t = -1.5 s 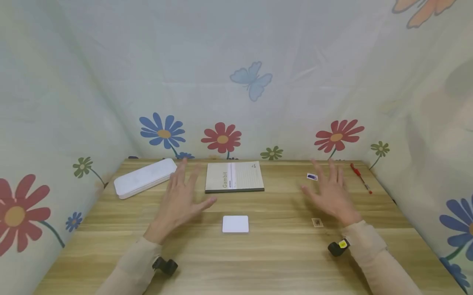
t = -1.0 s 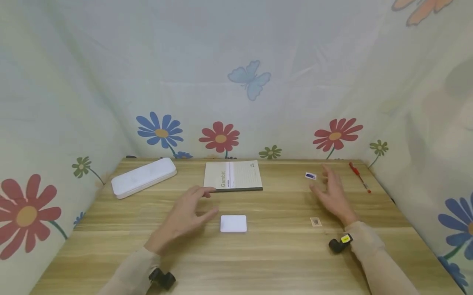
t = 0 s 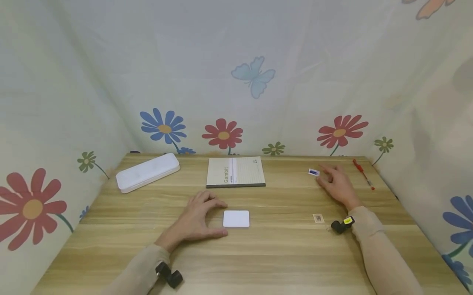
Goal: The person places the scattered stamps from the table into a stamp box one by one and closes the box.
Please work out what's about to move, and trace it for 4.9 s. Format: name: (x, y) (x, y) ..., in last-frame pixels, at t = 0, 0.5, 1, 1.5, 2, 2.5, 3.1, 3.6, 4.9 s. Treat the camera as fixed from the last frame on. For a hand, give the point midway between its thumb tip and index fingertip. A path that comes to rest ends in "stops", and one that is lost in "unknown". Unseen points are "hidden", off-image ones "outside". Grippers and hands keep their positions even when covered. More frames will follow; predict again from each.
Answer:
white stamp with blue picture: (313, 172) (314, 174) (313, 178) (315, 178) (320, 173) (316, 173) (311, 172) (306, 170) (277, 176)
right hand: (311, 171) (309, 173) (309, 177) (309, 179) (315, 172) (312, 170) (306, 169) (302, 167) (275, 173)

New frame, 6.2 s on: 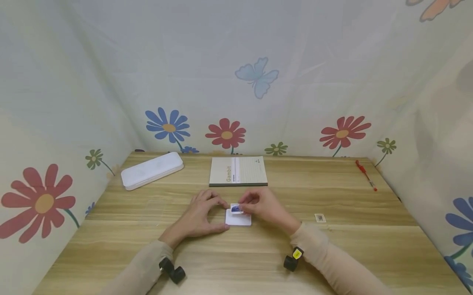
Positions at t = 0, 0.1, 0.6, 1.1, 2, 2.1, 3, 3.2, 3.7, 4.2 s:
right hand: (235, 204) (234, 206) (232, 209) (230, 210) (229, 204) (229, 201) (269, 167) (283, 163) (312, 169) (323, 186)

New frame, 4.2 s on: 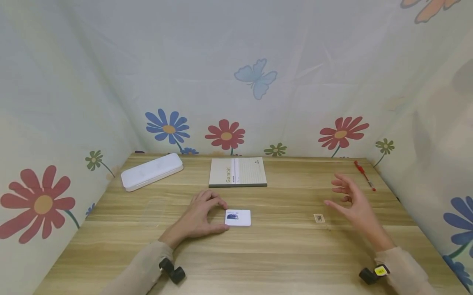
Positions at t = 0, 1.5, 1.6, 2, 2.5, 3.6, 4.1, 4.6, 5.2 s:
tan stamp: (319, 218) (319, 219) (319, 220) (321, 219) (324, 210) (292, 187) (279, 186) (265, 192) (248, 214)
right hand: (322, 186) (312, 217) (312, 217) (313, 216) (316, 207) (288, 185) (274, 183) (259, 189) (242, 210)

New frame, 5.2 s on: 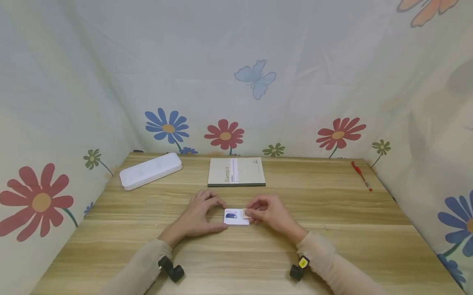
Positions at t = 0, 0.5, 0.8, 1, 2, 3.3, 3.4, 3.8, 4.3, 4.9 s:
left hand: (223, 215) (224, 215) (224, 215) (224, 215) (224, 215) (224, 215) (224, 214) (220, 205) (180, 192) (156, 206)

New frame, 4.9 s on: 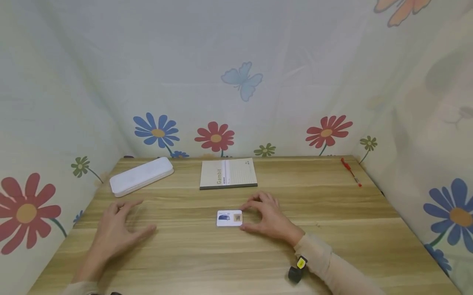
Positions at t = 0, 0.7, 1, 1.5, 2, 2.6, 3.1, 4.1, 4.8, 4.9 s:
clear plastic box lid: (143, 217) (143, 217) (144, 218) (147, 221) (156, 217) (204, 206) (228, 213) stops
left hand: (147, 211) (136, 215) (141, 215) (146, 221) (158, 213) (206, 204) (227, 211) (222, 216) (219, 216) (219, 216)

